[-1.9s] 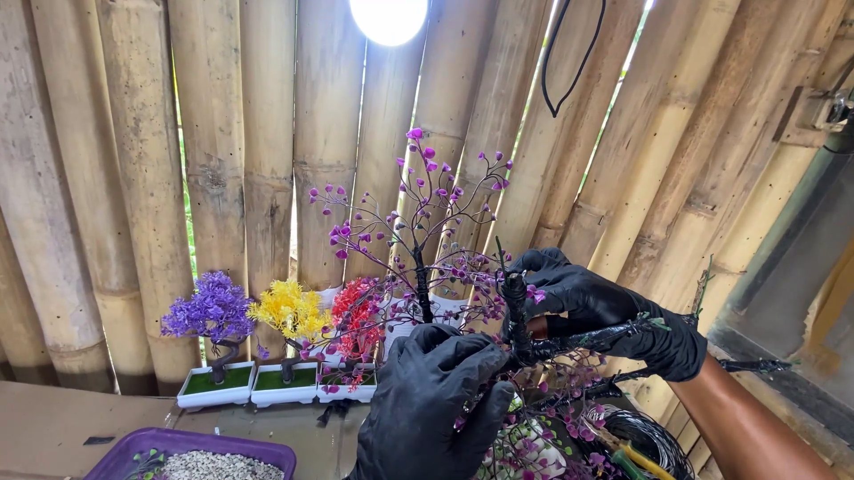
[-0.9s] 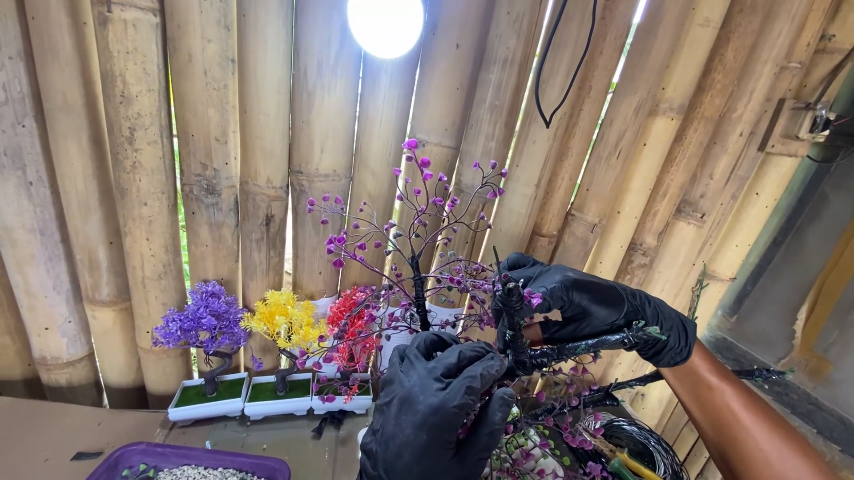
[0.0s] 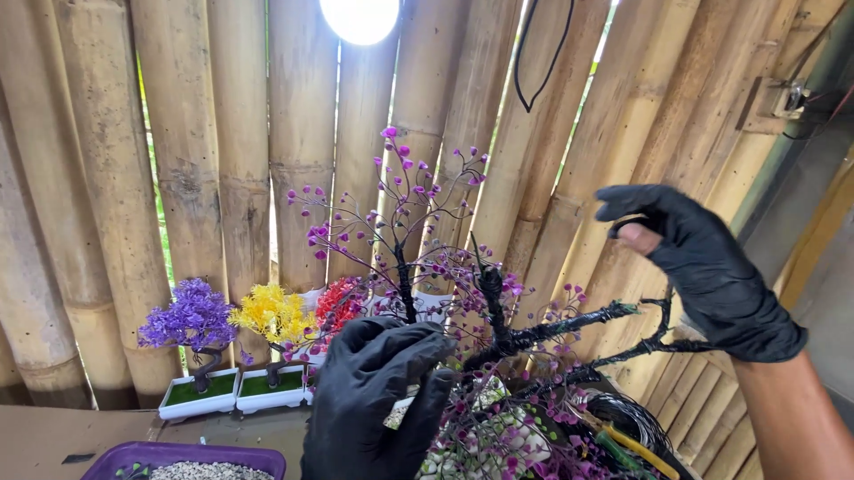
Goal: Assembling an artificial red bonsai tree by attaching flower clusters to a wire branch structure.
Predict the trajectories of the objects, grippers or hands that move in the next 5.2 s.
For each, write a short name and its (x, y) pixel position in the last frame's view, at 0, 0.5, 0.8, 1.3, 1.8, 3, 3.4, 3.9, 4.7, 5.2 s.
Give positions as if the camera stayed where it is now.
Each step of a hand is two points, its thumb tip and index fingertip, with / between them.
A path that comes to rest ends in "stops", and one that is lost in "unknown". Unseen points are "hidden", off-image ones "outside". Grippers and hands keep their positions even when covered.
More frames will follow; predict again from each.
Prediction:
purple flower sprig: hidden hidden hidden outside outside outside (778, 300) (669, 312) (665, 297) (666, 314)
left hand: (449, 370)/(448, 344) (344, 412)/(360, 400) outside outside outside outside (633, 427)/(657, 369) (573, 378)/(602, 318) (555, 352)/(553, 343) (627, 369)/(595, 352)
right hand: (619, 228)/(605, 203) outside outside outside outside outside (745, 378)/(747, 374) (643, 360)/(614, 352) (649, 344)/(637, 350) (615, 354)/(611, 345)

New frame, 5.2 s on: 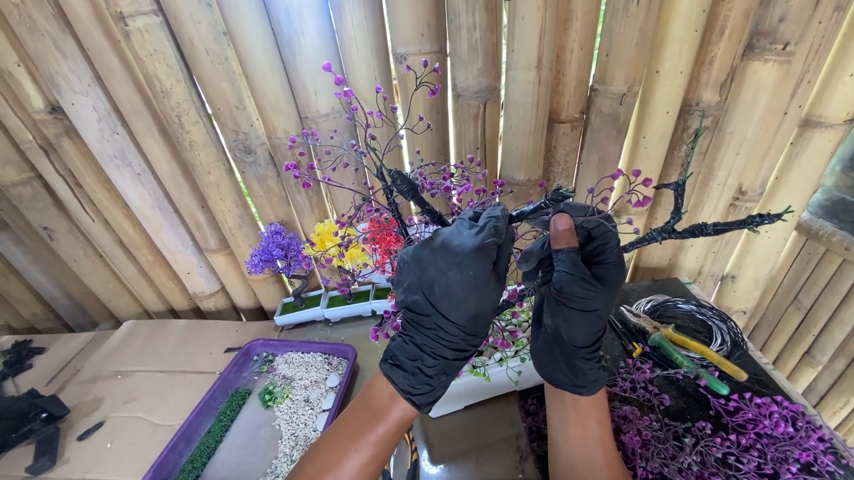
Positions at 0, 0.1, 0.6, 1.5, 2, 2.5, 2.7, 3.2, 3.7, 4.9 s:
purple flower sprig: (621, 193) (619, 195) (626, 189) (594, 210) stops
purple flower sprig: hidden hidden hidden hidden hidden hidden (580, 398) (573, 410) (573, 427) (592, 466)
left hand: (516, 239)/(494, 229) (517, 233)/(493, 227) (521, 228)/(502, 239) (489, 251)/(478, 217) (452, 333)/(454, 299) (439, 368)/(446, 327) (453, 388)/(463, 354) (571, 473)/(563, 430) (553, 462)/(521, 389) (557, 450)/(550, 449)
right hand: (527, 231)/(528, 225) (524, 234)/(526, 226) (506, 239)/(512, 218) (560, 306)/(565, 264) (567, 458)/(565, 424) (589, 435)/(584, 413) (614, 411)/(612, 392) (614, 425)/(618, 411) (615, 464)/(614, 453) outside

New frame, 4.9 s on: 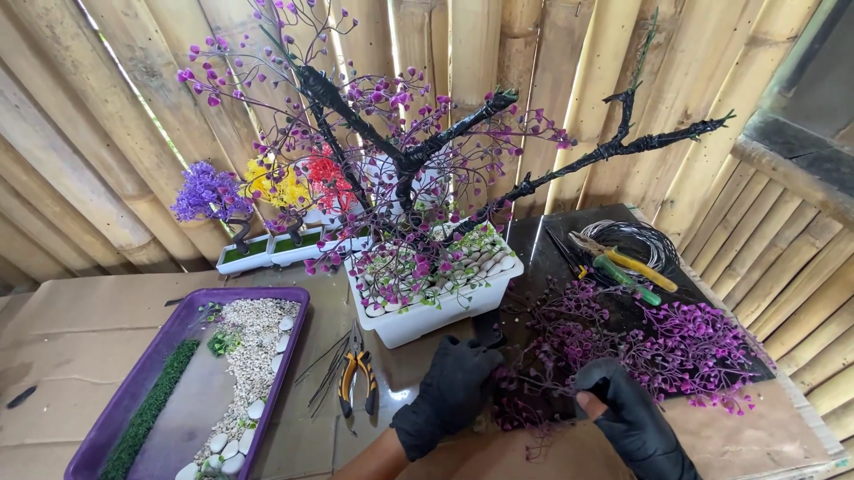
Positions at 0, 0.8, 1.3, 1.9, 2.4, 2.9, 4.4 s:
purple flower sprig: (534, 383) (505, 345) (351, 58) (486, 32) (480, 32) (480, 29) (495, 50)
left hand: (501, 372)/(495, 372) (539, 390)/(539, 375) (429, 156)/(424, 168) (458, 93)/(460, 98) (457, 88)/(455, 95) (451, 89)/(447, 91) (445, 97)/(433, 117)
right hand: (580, 390)/(579, 390) (555, 380)/(558, 379) (554, 215)/(580, 194) (512, 106)/(528, 74) (509, 107)/(525, 76) (508, 106)/(525, 79) (503, 110)/(518, 87)

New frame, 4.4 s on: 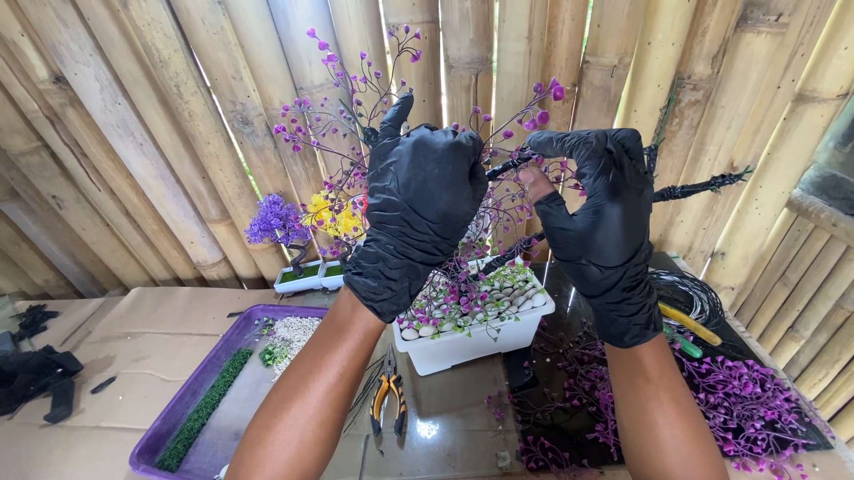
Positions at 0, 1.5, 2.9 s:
purple flower sprig: (528, 113) (444, 118) (444, 118)
left hand: (481, 153)/(471, 168) (479, 204)/(460, 205) (455, 442)/(457, 451)
right hand: (528, 165)/(541, 147) (537, 397)/(529, 367) (546, 416)/(545, 412)

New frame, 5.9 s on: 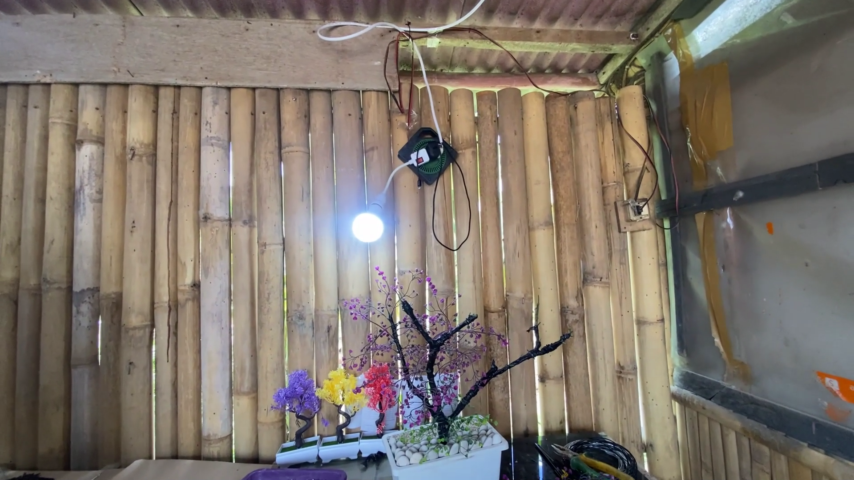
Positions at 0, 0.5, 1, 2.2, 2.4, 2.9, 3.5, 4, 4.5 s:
purple flower sprig: hidden hidden (526, 336) (432, 276) (458, 281) (471, 272) (476, 274) (476, 275) (469, 273)

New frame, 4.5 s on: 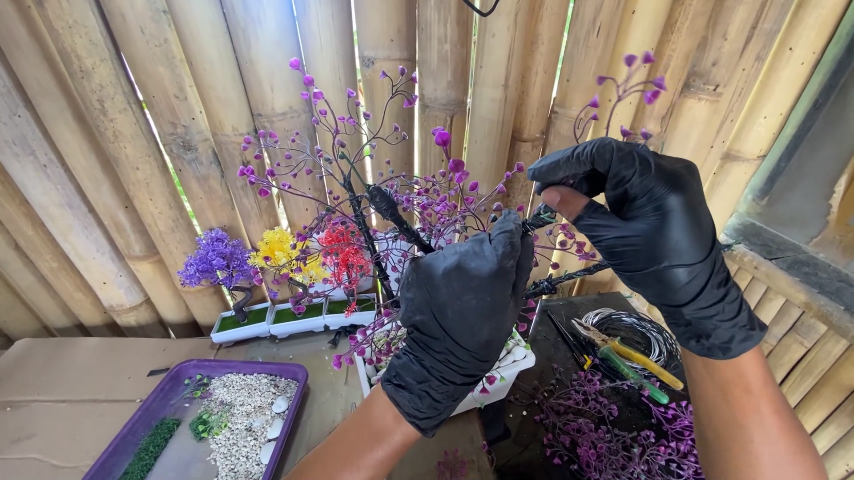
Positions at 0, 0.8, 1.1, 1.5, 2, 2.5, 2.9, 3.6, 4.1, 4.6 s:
purple flower sprig: (623, 101) (561, 104) (547, 105) (639, 109) (655, 136) (682, 174) (635, 158) (575, 137) (586, 142) (617, 179)
left hand: (527, 236)/(517, 228) (535, 234)/(521, 230) (530, 239)/(528, 214) (530, 254)/(525, 213) (525, 338)/(504, 321) (543, 249)/(544, 222) (527, 229)/(526, 239) (528, 238)/(515, 238) (539, 247)/(517, 223) (521, 391)/(502, 337)
right hand: (543, 190)/(543, 173) (550, 192)/(534, 196) (562, 177)/(532, 208) (571, 204)/(547, 157) (585, 167)/(576, 160) (603, 211)/(587, 167) (562, 214)/(543, 186) (550, 206)/(530, 188) (579, 204)/(533, 187) (654, 289)/(661, 214)

